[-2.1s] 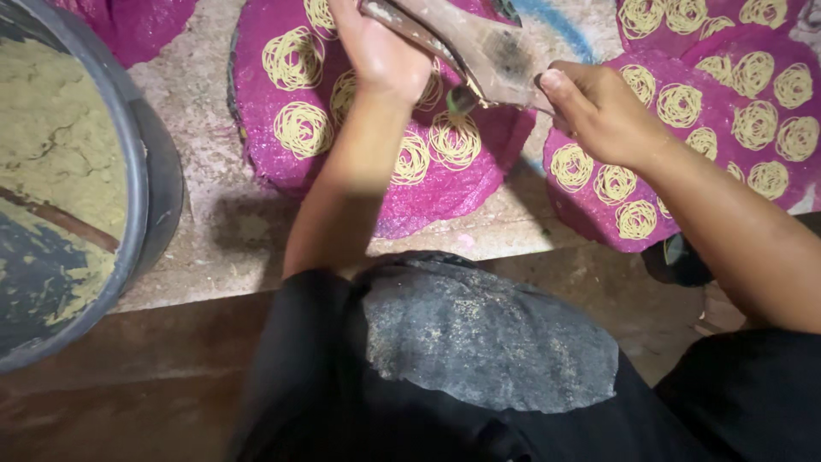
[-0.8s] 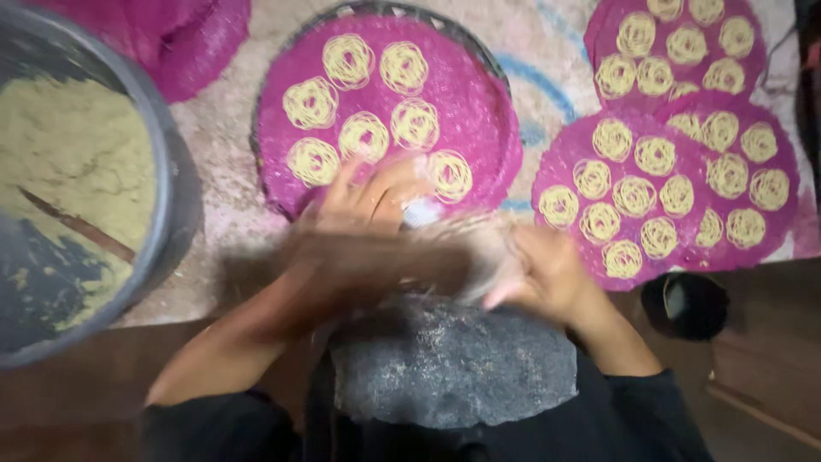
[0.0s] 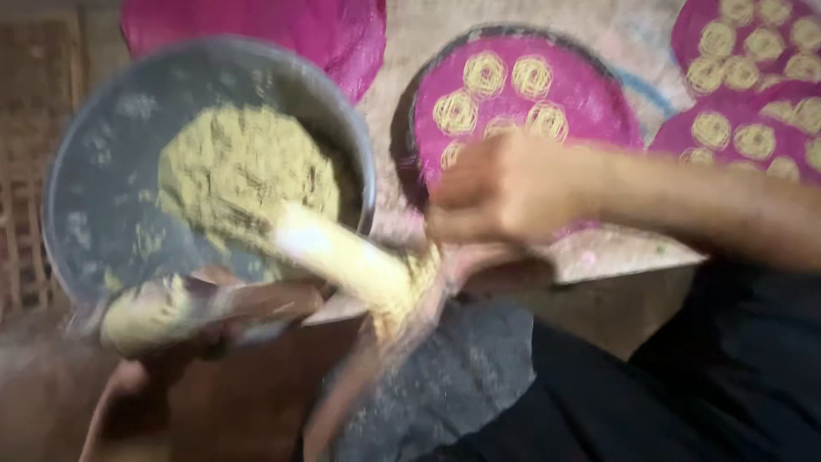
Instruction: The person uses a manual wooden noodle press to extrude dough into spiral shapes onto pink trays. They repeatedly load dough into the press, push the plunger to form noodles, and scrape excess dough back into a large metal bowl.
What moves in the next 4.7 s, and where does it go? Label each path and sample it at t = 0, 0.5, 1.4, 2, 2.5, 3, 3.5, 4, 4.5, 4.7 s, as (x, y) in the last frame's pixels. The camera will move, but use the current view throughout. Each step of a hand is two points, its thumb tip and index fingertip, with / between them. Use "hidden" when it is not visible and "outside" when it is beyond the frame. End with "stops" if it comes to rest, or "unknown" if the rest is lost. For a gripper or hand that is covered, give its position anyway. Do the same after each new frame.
wooden noodle press: (346, 282) (159, 278) (163, 281) (236, 236) (219, 234) (214, 230) (182, 238) (137, 241) (112, 226) (94, 213)
wooden dough spatula: (246, 223) (288, 227) (354, 232) (268, 197) (236, 252) (215, 259) (207, 244) (137, 208) (217, 203) (234, 235)
left hand: (326, 327)/(333, 320) (208, 286)/(191, 278) (195, 266)/(138, 254) (271, 248)/(225, 213) (264, 263)/(199, 220) (247, 244)/(191, 206) (214, 247)/(155, 211) (178, 237)/(129, 225) (190, 205)/(61, 204) (158, 222)/(28, 212)
right hand: (445, 271)/(447, 226) (288, 204)/(272, 186) (387, 215)/(357, 227) (321, 177)/(319, 167) (282, 217)/(280, 194) (258, 234)/(255, 211) (291, 194)/(280, 187) (254, 207)/(241, 202) (259, 205)/(243, 195) (277, 232)/(256, 224)

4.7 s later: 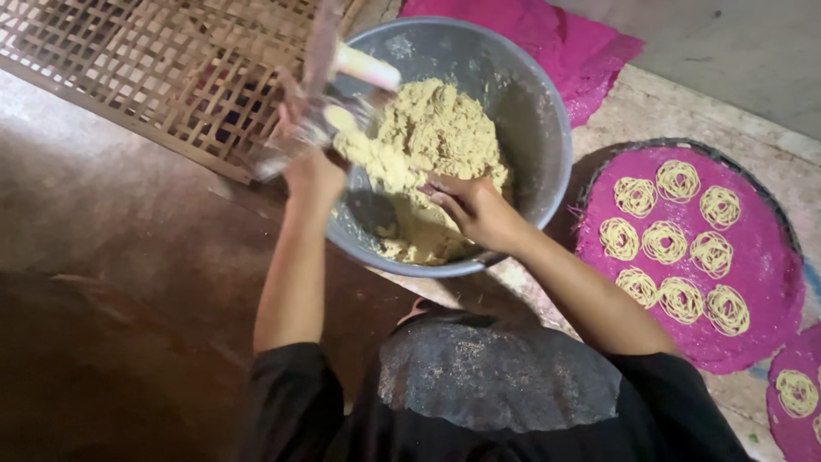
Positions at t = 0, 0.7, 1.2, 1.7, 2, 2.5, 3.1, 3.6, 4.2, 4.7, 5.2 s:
wooden noodle press: (323, 103) (695, 314) (763, 332) outside outside (731, 305) (739, 279) (736, 271) (733, 270) (762, 270) outside
wooden dough spatula: (410, 180) (456, 219) stops
pink mesh sheet with noodle spirals: (686, 250) (686, 250) (686, 250) (635, 248) (613, 230) (674, 237) stops
round dark woven tray: (689, 244) (689, 244) (689, 244) (641, 241) (625, 230) (680, 239) stops
left hand: (352, 136)/(291, 75) (618, 310)/(636, 296) (751, 367)/(727, 317) (556, 296)/(544, 263) (529, 192)/(534, 182) (679, 164)/(687, 150) (666, 168)/(699, 184) (656, 157)/(694, 179) (620, 175)/(651, 195) (606, 292)/(617, 266) (600, 318)/(624, 297)
right hand: (437, 198)/(425, 182) (789, 353)/outside (819, 448)/(752, 352) outside outside (807, 388)/(722, 370) (797, 331)/(722, 357) (797, 316)/(732, 352) (818, 313)/(747, 332) outside/(746, 330) outside/(797, 326)

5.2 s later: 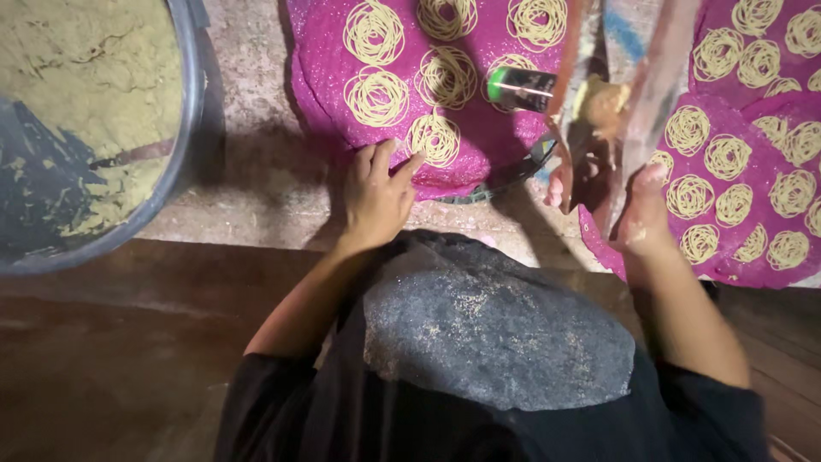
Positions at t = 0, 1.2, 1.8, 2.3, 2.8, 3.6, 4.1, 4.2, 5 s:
wooden noodle press: (603, 103) (640, 117) (493, 104) (487, 90) (492, 75) (549, 83) (519, 100) (528, 106) (528, 85)
yellow noodle spiral: (432, 140) (99, 40) hidden hidden hidden hidden hidden hidden hidden
left hand: (409, 185)/(423, 154) (143, 85)/(83, 45) (326, 12)/(381, 19) (318, 1)/(367, 19) outside (433, 138)/(423, 76) outside/(425, 24) outside/(427, 32) outside/(422, 7)
right hand: (668, 172)/(581, 135) (682, 203)/(592, 155) (552, 123)/(543, 169) (539, 113)/(544, 150) (548, 97)/(543, 127) (610, 120)/(569, 161) (573, 117)/(568, 152) (579, 117)/(581, 157) (584, 104)/(578, 147)

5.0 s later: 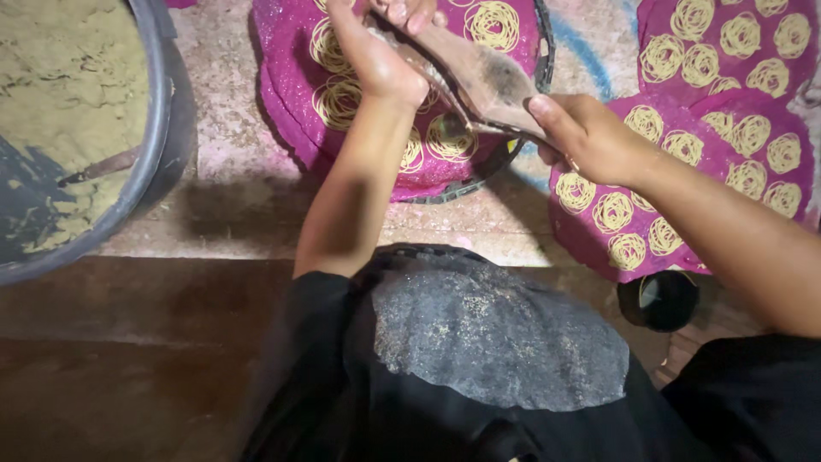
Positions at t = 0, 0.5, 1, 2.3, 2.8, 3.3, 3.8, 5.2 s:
wooden noodle press: (488, 87) (537, 96) (563, 78) (576, 8) stops
pink mesh sheet with noodle spirals: (404, 77) (404, 77) (404, 77) (406, 56) (395, 51) (445, 83) (650, 179) (639, 194)
left hand: outside/(383, 19) (406, 9)/(472, 36) (429, 87)/(435, 72) (299, 62)/(281, 46) (294, 38)/(276, 23) (322, 22)/outside (577, 109)/(608, 94) (526, 230)/(540, 222)
right hand: (540, 102)/(541, 145) (596, 115)/(590, 156) (605, 115)/(566, 148) (505, 64)/(522, 64) (506, 40)/(511, 35) (544, 75)/(547, 69) (741, 210)/(741, 208) (637, 268)/(683, 255)

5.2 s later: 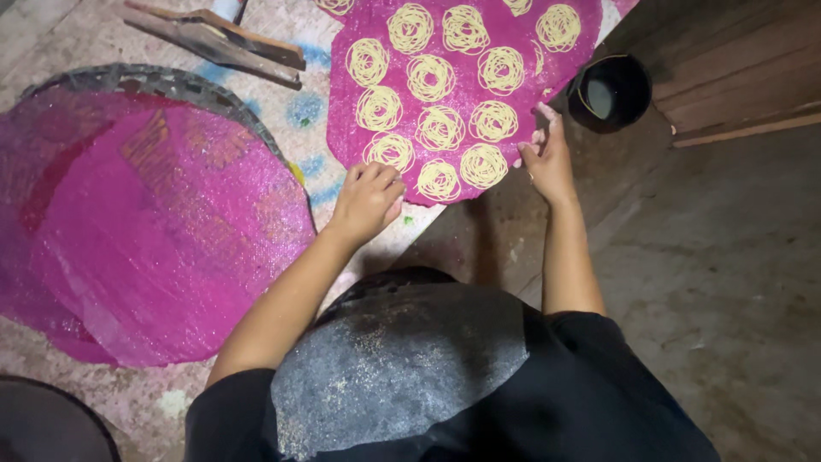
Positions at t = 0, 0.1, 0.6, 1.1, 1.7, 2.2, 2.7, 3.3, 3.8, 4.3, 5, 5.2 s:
wooden noodle press: (216, 35) (216, 35) (216, 35) (198, 34) (378, 33) (351, 17) (348, 24) (239, 269) outside outside outside outside
wooden dough spatula: outside outside outside outside outside outside outside outside outside outside (31, 420) outside
pink mesh sheet with noodle spirals: (439, 96) (437, 98) (424, 84) stops
plain pink mesh sheet: (160, 228) (160, 228) (160, 228) (193, 202) (172, 195) (137, 205) (96, 216) (103, 233) (113, 252) stops
left hand: (401, 205)/(402, 190) (400, 207)/(401, 192) (206, 261)/(179, 248) (132, 260)/(80, 270) (28, 213)/outside unknown
right hand: (514, 138)/(534, 93) (516, 144)/(534, 100) (429, 92)/(405, 57) (217, 68)/(231, 9) (410, 115)/(419, 64) (375, 101)/(376, 56) (366, 112)/(369, 68) (322, 272)/(299, 256) outside outside (54, 371)/(73, 360) (6, 386)/outside

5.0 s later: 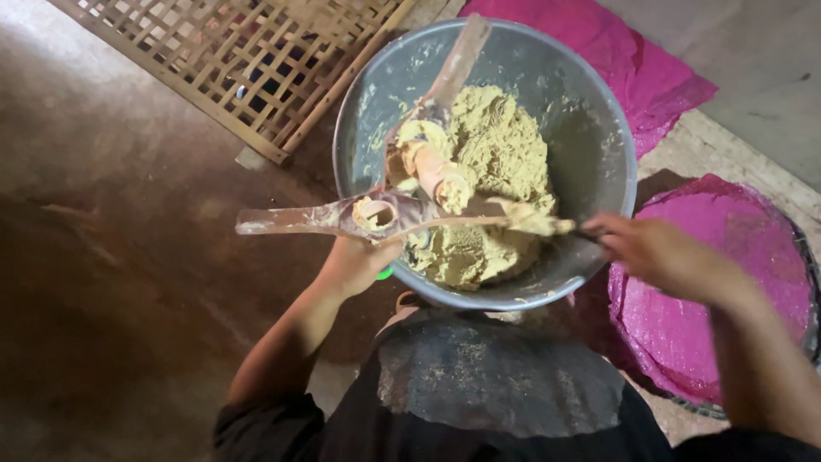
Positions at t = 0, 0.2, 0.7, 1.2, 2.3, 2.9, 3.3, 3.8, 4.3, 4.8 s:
wooden noodle press: (398, 193) (404, 189) (419, 200) (432, 186) (386, 145) (381, 111) (545, 223) (712, 353) outside (729, 326)
wooden dough spatula: (554, 226) (623, 224) (560, 210) (519, 220) (438, 163) (440, 198) (464, 215) (494, 237) stops
left hand: (398, 246)/(401, 223) (405, 239)/(410, 217) (410, 252)/(421, 236) (414, 206)/(415, 157) (409, 160)/(384, 107) (400, 130)/(344, 66) (497, 281)/(495, 273) (657, 351)/(685, 334) (811, 350)/outside (648, 222)/(684, 227)
right hand: (604, 245)/(592, 245) (658, 255)/(638, 237) (585, 233)/(570, 206) (543, 231)/(526, 220) (508, 208)/(489, 171) (471, 225)/(463, 194) (634, 215)/(614, 144) (809, 437)/outside outside/(750, 392) (768, 367)/(706, 385)

